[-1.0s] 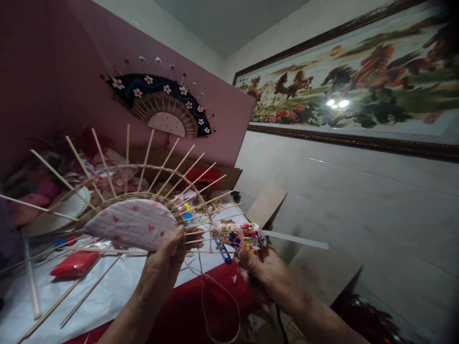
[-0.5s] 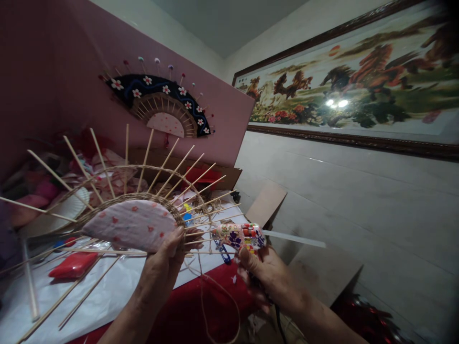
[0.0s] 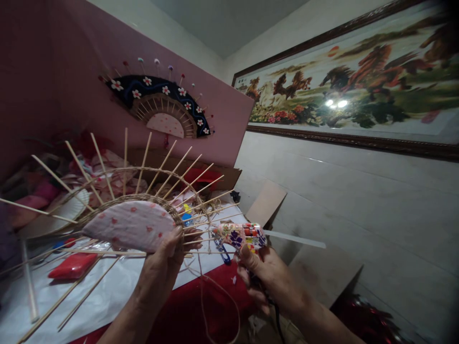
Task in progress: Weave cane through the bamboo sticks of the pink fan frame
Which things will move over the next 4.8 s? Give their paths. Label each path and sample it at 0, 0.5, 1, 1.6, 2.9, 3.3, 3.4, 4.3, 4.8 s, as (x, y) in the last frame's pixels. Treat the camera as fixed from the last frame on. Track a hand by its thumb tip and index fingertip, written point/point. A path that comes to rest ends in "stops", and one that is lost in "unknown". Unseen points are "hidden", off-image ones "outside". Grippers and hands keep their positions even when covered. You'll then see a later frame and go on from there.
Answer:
floral patterned hot glue gun: (242, 236) (242, 235) (251, 230) (244, 234) hidden (248, 243) stops
thin tan cane strand: (202, 296) (201, 296) (201, 296) (202, 296) (201, 286) stops
right hand: (239, 244)/(238, 261) (239, 241)/(236, 257) (250, 239)/(246, 269) (247, 239)/(245, 233) (214, 235)/(213, 238) (216, 235)/(213, 241) (216, 235)/(213, 241) (216, 232)/(212, 238) (215, 232)/(213, 232)

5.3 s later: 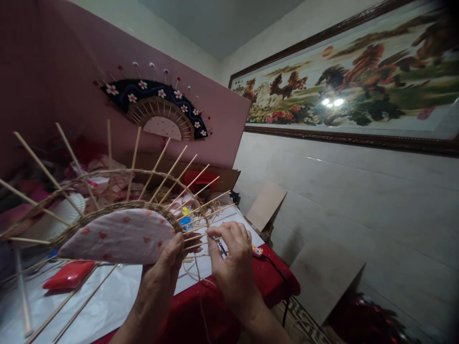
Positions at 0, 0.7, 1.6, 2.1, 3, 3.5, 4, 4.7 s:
right hand: (214, 237)/(208, 235) (214, 236)/(209, 236) (217, 237)/(206, 230) (222, 235)/(214, 230) (218, 235)/(212, 231) (225, 234)/(220, 228) (219, 237)/(214, 232) (226, 234)/(224, 228)

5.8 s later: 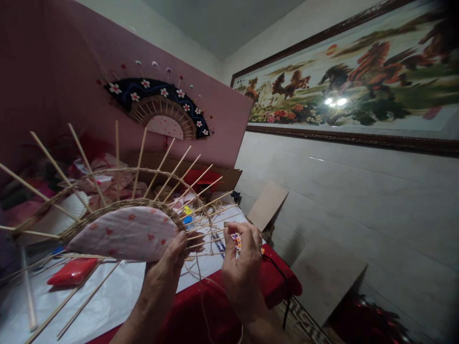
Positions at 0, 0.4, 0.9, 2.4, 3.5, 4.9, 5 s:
pink fan frame with bamboo sticks: (128, 210) (127, 210) (128, 210) (149, 210) (155, 212) (145, 212) (146, 212)
thin tan cane strand: (202, 291) (202, 291) (202, 292) (219, 297) (209, 289) (208, 321) (207, 317)
left hand: (187, 233)/(192, 232) (188, 234)/(190, 231) (186, 233)/(190, 231) (186, 234)/(192, 236) (182, 233)/(195, 237) (182, 232)/(198, 226) (182, 232)/(198, 222)
right hand: (231, 232)/(228, 229) (228, 239)/(218, 231) (234, 240)/(230, 233) (230, 266)/(227, 272) (214, 283)/(210, 296) outside outside

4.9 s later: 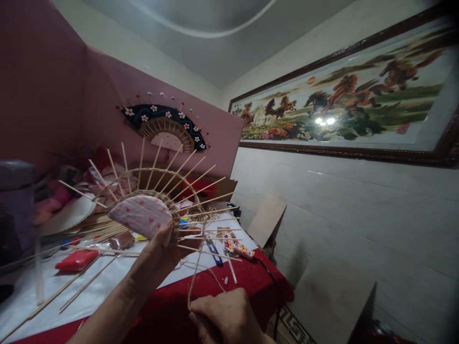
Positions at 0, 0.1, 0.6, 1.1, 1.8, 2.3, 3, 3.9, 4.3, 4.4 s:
thin tan cane strand: (191, 292) (190, 291) (185, 295) (196, 293) (223, 276) (223, 281) (188, 274) (208, 288) (206, 293) (200, 294)
right hand: (197, 314)/(191, 315) (195, 316)/(188, 317) (182, 318)/(187, 323) (201, 312)/(194, 319) (238, 282)/(233, 287) (225, 261)/(227, 274) (193, 291)/(184, 297) (216, 301)/(210, 310) (213, 308)/(207, 319) (207, 312)/(199, 322)

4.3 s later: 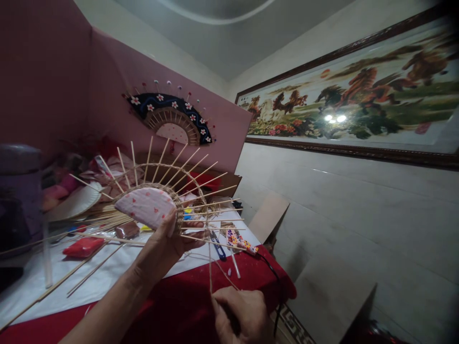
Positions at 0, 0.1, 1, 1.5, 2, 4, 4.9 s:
pink fan frame with bamboo sticks: (151, 193) (152, 193) (157, 193) (159, 193) (164, 193) stops
thin tan cane strand: (211, 287) (204, 287) (188, 286) (185, 284) (186, 274) (213, 267) (235, 285)
left hand: (181, 212)/(194, 207) (180, 212)/(195, 208) (181, 212)/(194, 217) (182, 212)/(195, 217) (187, 216)/(206, 227) (179, 212)/(210, 234) (180, 213)/(205, 226)
right hand: (218, 301)/(211, 312) (212, 305)/(204, 314) (194, 301)/(186, 313) (190, 301)/(179, 309) (184, 294)/(174, 292) (212, 259)/(203, 271) (244, 257)/(244, 268)

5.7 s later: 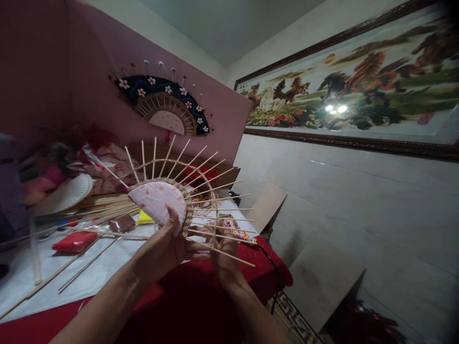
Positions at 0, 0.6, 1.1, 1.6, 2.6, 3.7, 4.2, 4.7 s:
pink fan frame with bamboo sticks: (164, 189) (155, 191) (142, 191) (140, 191) (126, 187) stops
floral patterned hot glue gun: (237, 232) (237, 232) (237, 232) (237, 232) (236, 231) (253, 228) (230, 232) (229, 233)
thin tan cane strand: (214, 247) (203, 275) (199, 255) (197, 253) (206, 273) (202, 270) (201, 263) (200, 264)
left hand: (181, 210)/(209, 220) (173, 206)/(203, 222) (163, 206)/(195, 213) (164, 206)/(195, 213) (159, 201)/(185, 202) (163, 202)/(184, 199) (166, 202)/(188, 206) (164, 202)/(187, 206)
right hand: (204, 231)/(201, 228) (215, 243)/(212, 237) (208, 246)/(207, 231) (208, 246)/(207, 231) (239, 238)/(236, 228) (250, 242)/(242, 236) (231, 243)/(225, 267) (229, 244)/(226, 272)

